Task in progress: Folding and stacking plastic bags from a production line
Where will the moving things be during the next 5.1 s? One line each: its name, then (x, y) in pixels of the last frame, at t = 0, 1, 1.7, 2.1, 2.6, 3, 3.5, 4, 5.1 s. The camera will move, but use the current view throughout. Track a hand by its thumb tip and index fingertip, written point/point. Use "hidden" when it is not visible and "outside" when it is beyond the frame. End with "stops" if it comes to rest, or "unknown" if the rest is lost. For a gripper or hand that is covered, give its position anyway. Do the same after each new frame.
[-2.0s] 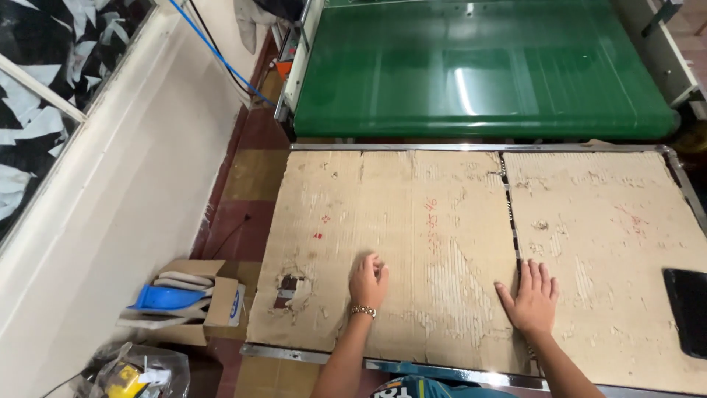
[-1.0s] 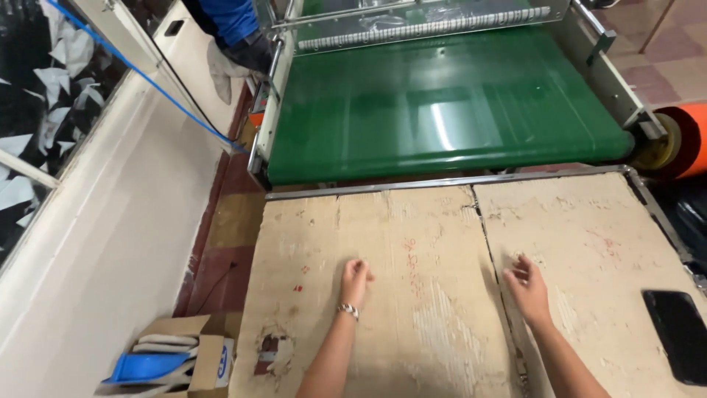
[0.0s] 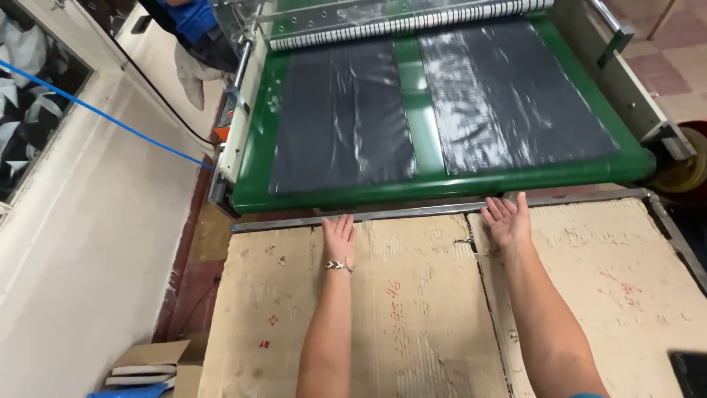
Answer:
dark grey plastic bag: (342, 116) outside (343, 325) (346, 335) (352, 323) (357, 360) (352, 390) outside outside
left hand: (321, 218)/(337, 216) outside outside (322, 384)/(301, 363) (385, 346)/(374, 315) (276, 298)/(321, 299) (273, 343)/(271, 330) (318, 358)/(301, 334) outside
right hand: (521, 192)/(503, 201) outside (438, 392)/(447, 380) (431, 349)/(449, 335) (394, 246)/(413, 237) (406, 318)/(407, 299) outside outside/(362, 365) outside

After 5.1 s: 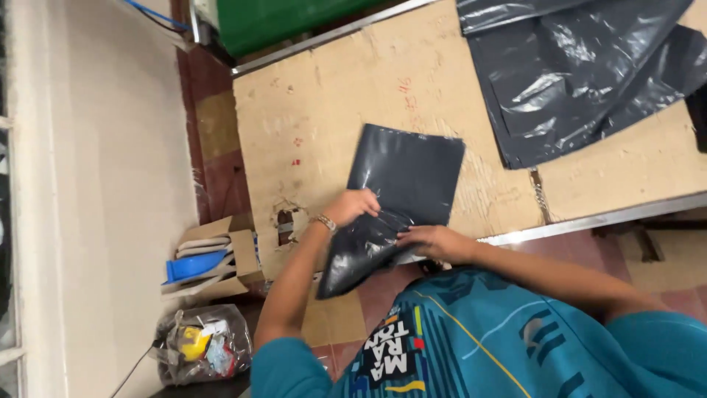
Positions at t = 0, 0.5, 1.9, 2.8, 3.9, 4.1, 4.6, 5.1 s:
dark grey plastic bag: (395, 205) (381, 184) (357, 192) stops
dark grey plastic bag: (574, 72) (574, 72) outside (611, 155) (526, 94) (523, 96) (530, 88) (533, 135)
left hand: (372, 198)/(379, 208) (333, 184)/(325, 180) (559, 158)/(510, 119) (587, 325)/(580, 322) (430, 66)/(413, 68) (439, 62)/(420, 55) (525, 73)/(525, 64) (428, 107)/(425, 105)
right hand: (411, 246)/(406, 247) (489, 176)/(478, 172) outside outside (609, 3)/(620, 1) (596, 5)/outside outside (658, 133)/(654, 127)

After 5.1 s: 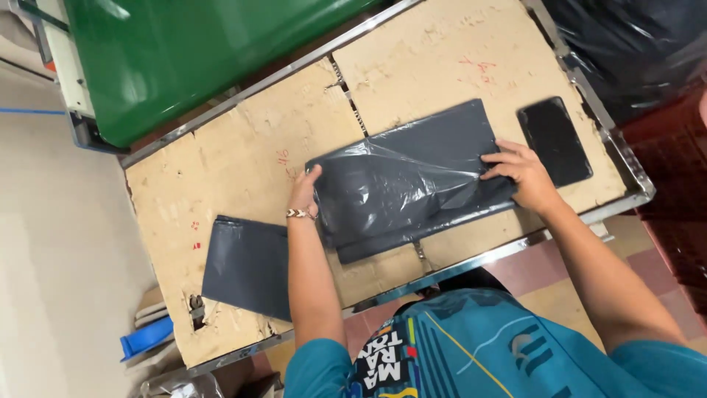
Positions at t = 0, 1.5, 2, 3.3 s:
dark grey plastic bag: (407, 179) (417, 226) (443, 191) (242, 265)
left hand: (313, 163)/(312, 159) (415, 219)/(415, 232) (395, 186)/(383, 194) (198, 261)/(185, 265)
right hand: (490, 180)/(484, 177) (435, 275)/(425, 269) (477, 209)/(474, 219) (269, 269)/(274, 252)

